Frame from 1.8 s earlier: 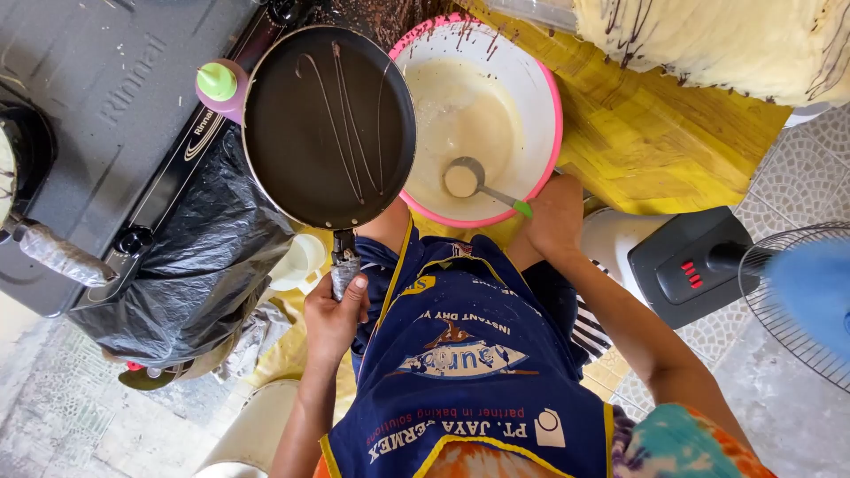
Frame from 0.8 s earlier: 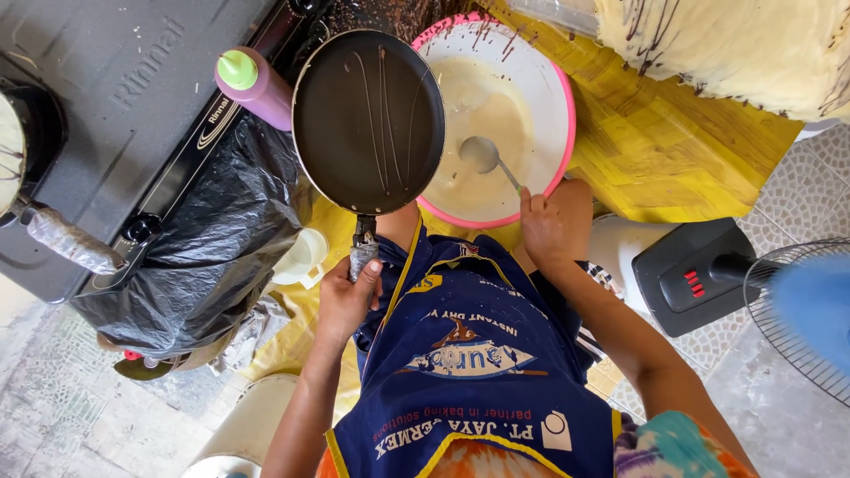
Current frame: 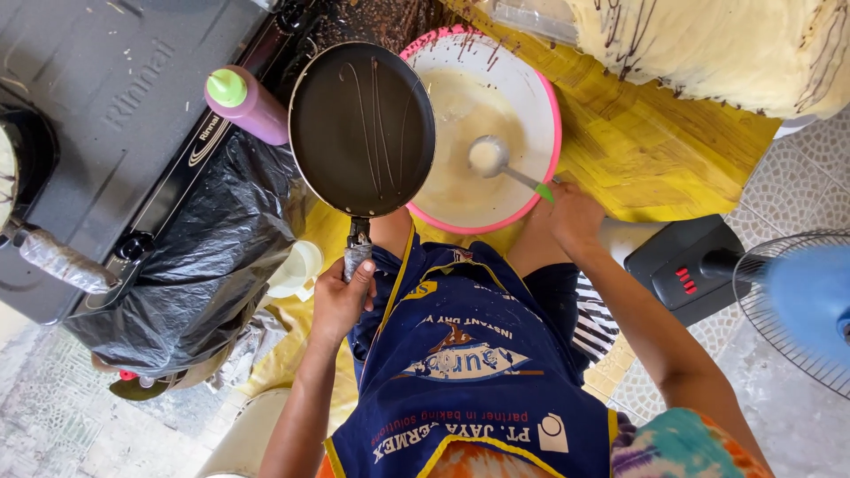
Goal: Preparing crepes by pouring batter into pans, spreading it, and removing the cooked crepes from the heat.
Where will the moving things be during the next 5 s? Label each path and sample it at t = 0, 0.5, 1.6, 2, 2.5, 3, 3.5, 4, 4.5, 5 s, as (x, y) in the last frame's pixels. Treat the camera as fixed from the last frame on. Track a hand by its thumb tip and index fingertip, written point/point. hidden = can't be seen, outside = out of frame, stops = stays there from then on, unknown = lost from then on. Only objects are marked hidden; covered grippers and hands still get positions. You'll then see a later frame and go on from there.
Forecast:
black frying pan with wrapped handle: (361, 130) (383, 134) (443, 112) (417, 107) (437, 63) (478, 142) (481, 121) (445, 130) (455, 130) (453, 146)
ladle with green handle: (517, 175) (526, 173) (526, 145) (524, 110) (521, 131) (529, 137) (552, 129) (521, 167) (530, 187) (516, 197)
left hand: (368, 260)/(367, 276) (381, 264)/(381, 277) (418, 196)/(417, 221) (389, 200)/(401, 225) (438, 188)/(447, 205) (440, 203)/(432, 228) (427, 208)/(423, 230) (413, 211)/(397, 234) (412, 211)/(389, 216) (382, 211)/(386, 213)
right hand: (553, 202)/(547, 185) (554, 197)/(548, 181) (593, 196)/(580, 162) (591, 168)/(583, 135) (596, 201)/(586, 164) (572, 190)/(577, 161) (597, 195)/(606, 163) (556, 223)/(562, 201) (563, 237)/(568, 213) (551, 218)/(549, 209)

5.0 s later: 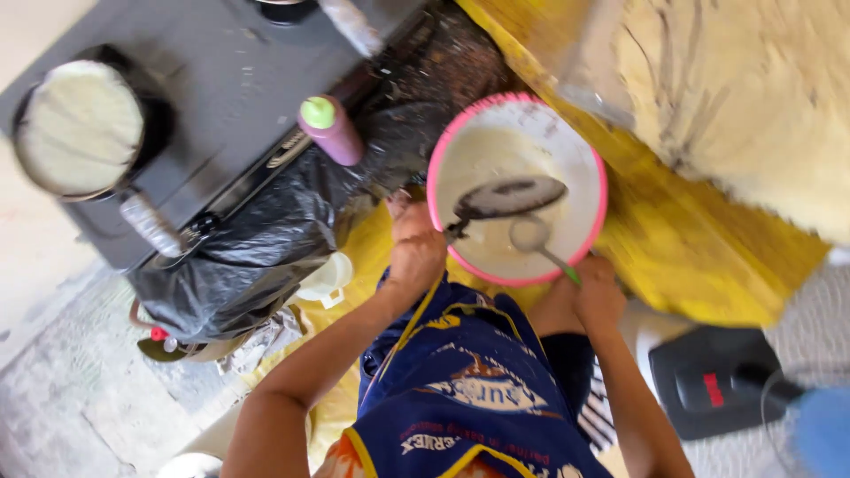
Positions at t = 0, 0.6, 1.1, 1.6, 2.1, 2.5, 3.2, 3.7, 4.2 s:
black frying pan with wrapped handle: (511, 198) (503, 177) (487, 146) outside outside stops
black frying pan with wrapped handle: outside outside outside (651, 61) (689, 137) (762, 72) (458, 15) outside outside
crepe with chocolate stripes: outside outside outside (649, 68) (675, 145) (680, 115) (688, 70) (688, 70) (701, 84)
left hand: (430, 240)/(432, 243) (442, 234)/(437, 237) (455, 235)/(455, 254) (329, 6)/(348, 27) (337, 32)/(368, 50) (525, 260)/(539, 284) (500, 218)/(483, 199) (586, 120)/(561, 100) (671, 60)/(672, 38)
right hand: (583, 284)/(581, 275) (411, 34)/(423, 26) (437, 5)/(417, 21) (674, 219)/(648, 211) (684, 280)/(660, 263) (760, 204)/(789, 166) (492, 195)/(479, 248) (708, 57)/(734, 47) (710, 76)/(719, 66)

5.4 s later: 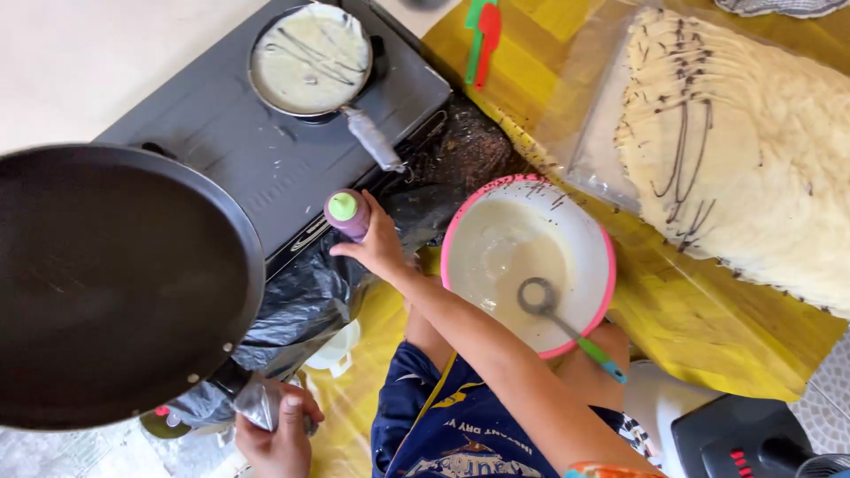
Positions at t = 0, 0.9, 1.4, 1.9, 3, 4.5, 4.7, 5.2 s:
black frying pan with wrapped handle: (106, 285) (532, 282) (375, 229) (259, 234) (488, 256) (517, 221) (548, 249) (546, 289)
ladle with green handle: (570, 329) (570, 329) (570, 329) (570, 329) (591, 327) (580, 292) (578, 301) (597, 289)
purple squeeze bottle with green cap: (349, 216) (596, 344) (527, 249) hidden (360, 217) stops
left hand: (292, 393)/(291, 398) (497, 372)/(483, 384) (393, 357)/(387, 371) (336, 385)/(327, 385) (438, 334)/(409, 337) (490, 315)/(492, 335) (505, 304)/(502, 331) (484, 344)/(466, 357)
right hand: (332, 253)/(365, 194) (586, 366)/(594, 314) (491, 266)/(532, 214) (397, 258)/(419, 217) (628, 357)/(623, 340) (635, 363)/(632, 332) (625, 364)/(626, 334) (623, 352)/(636, 327)

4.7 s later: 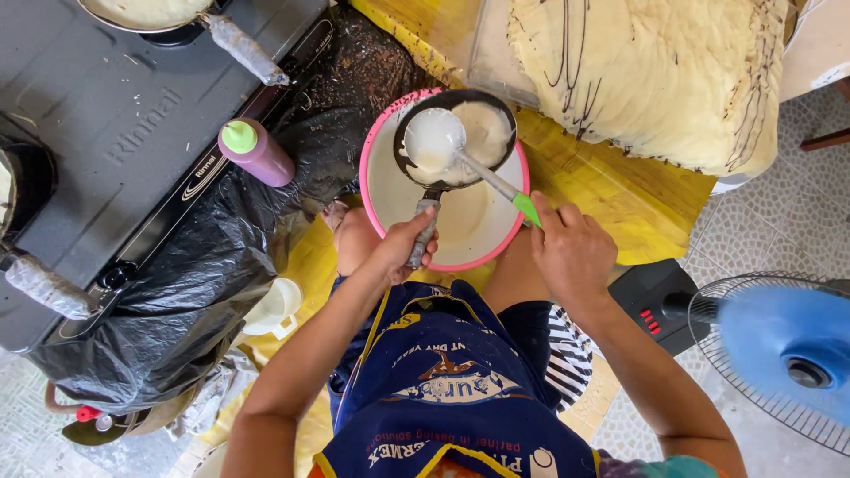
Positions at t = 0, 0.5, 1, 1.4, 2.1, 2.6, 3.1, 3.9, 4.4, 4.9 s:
black frying pan with wrapped handle: (454, 139) (463, 179) (466, 174) (453, 167) (422, 163) (403, 160) outside outside stops
black frying pan with wrapped handle: (3, 191) (3, 191) (3, 191) (3, 191) (3, 191) outside (233, 10) (633, 19) (557, 0) (162, 185)
ladle with green handle: (489, 175) (510, 168) (533, 157) (493, 230) stops
crepe with chocolate stripes: outside outside outside outside outside outside (191, 14) (637, 15) (596, 25) (554, 36)
left hand: (428, 206)/(432, 235) (417, 249)/(405, 267) (418, 245)/(409, 264) (382, 230)/(368, 246) (360, 232)/(359, 237) (323, 212)/(325, 221) (93, 227)/(132, 239) (143, 329)/(205, 327) (358, 260)/(373, 258) (315, 299)/(310, 280)
right hand: (541, 224)/(535, 195) (541, 220)/(547, 195) (561, 211)/(574, 188) (520, 241)/(524, 229) (329, 260)/(282, 228) (3, 261)/(27, 282) (360, 166)/(312, 145) (611, 166)/(637, 132) (570, 144)/(597, 110) (328, 242)/(342, 245)

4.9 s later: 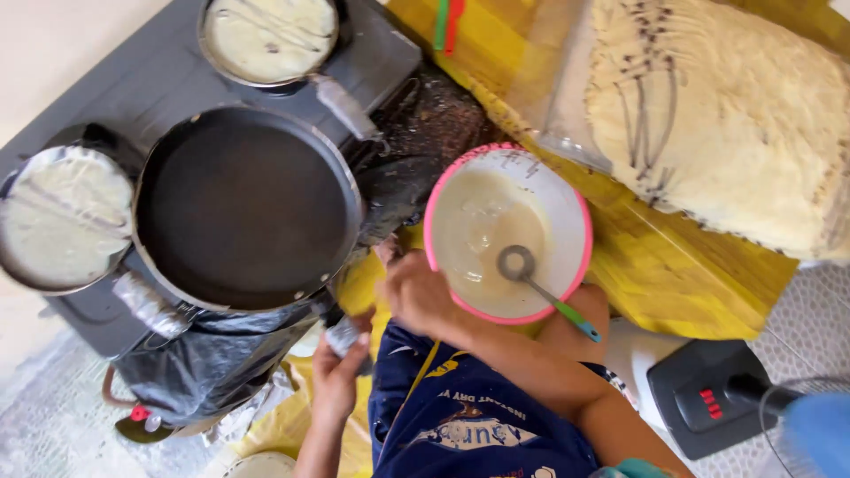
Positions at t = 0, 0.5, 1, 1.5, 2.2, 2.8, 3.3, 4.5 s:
black frying pan with wrapped handle: (247, 210) (257, 258) (512, 247) (500, 231) (232, 240) (441, 232) (445, 219) (458, 192)
ladle with green handle: (547, 295) (547, 295) (547, 295) (547, 295) (547, 295) (560, 258) (564, 279) (549, 220)
purple squeeze bottle with green cap: (350, 194) (366, 196) (552, 238) (599, 256) (315, 189) stops
left hand: (366, 342)/(364, 321) (320, 374)/(322, 379) (471, 339)/(463, 348) (458, 331)/(454, 348) (326, 373)/(324, 371) (427, 334)/(410, 357) (417, 304)/(390, 320) (438, 286)/(445, 302)
right hand: (387, 288)/(398, 291) (348, 206)/(375, 165) (563, 264)/(566, 223) (579, 260)/(605, 225) (362, 232)/(375, 194) (570, 292)/(579, 281) (605, 311)/(610, 297) (606, 287)/(606, 252)

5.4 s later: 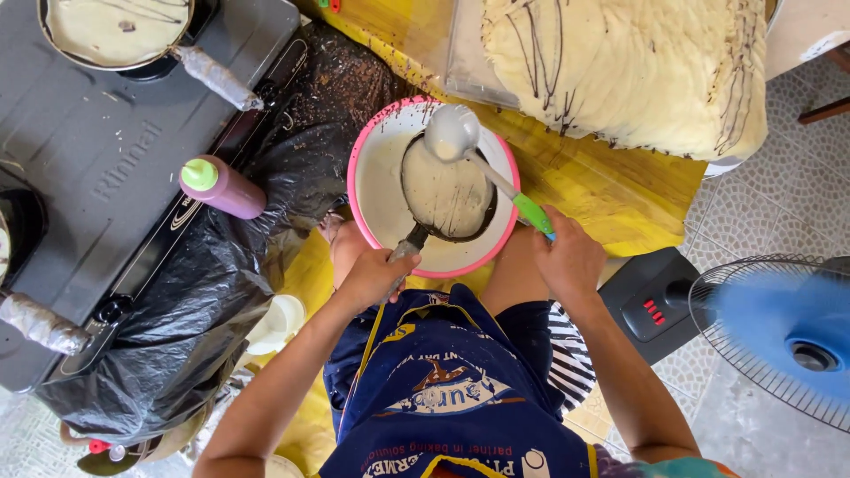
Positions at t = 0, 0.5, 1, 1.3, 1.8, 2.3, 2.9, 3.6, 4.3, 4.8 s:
black frying pan with wrapped handle: (117, 17) (117, 17) (117, 17) (117, 17) (117, 17) outside (485, 101) (576, 55) (563, 18) (503, 31)
black frying pan with wrapped handle: (449, 186) (471, 184) (430, 178) (420, 181) (382, 192) (235, 21) (116, 3) (139, 2) stops
ladle with green handle: (494, 175) (498, 168) (495, 233) (488, 238) (491, 247) stops
crepe with chocolate stripes: (117, 17) (117, 17) (117, 17) (117, 17) (117, 17) outside (485, 98) hidden hidden (565, 81)
left hand: (414, 259)/(404, 275) (426, 276)/(424, 291) (381, 257)/(357, 268) (358, 258)/(361, 269) (391, 254)/(371, 262) (291, 154)/(305, 175) (186, 80)/(216, 96) (256, 157)/(312, 173) (419, 200)/(419, 211) (451, 211)/(444, 208)
right hand: (538, 234)/(544, 210) (547, 231)/(555, 203) (525, 255)/(524, 241) (509, 257)/(515, 244) (322, 124)/(329, 87) (204, 19)/(198, 32) (555, 185)/(564, 221) (615, 167)/(633, 118) (638, 109)/(632, 61) (609, 116)/(603, 75)

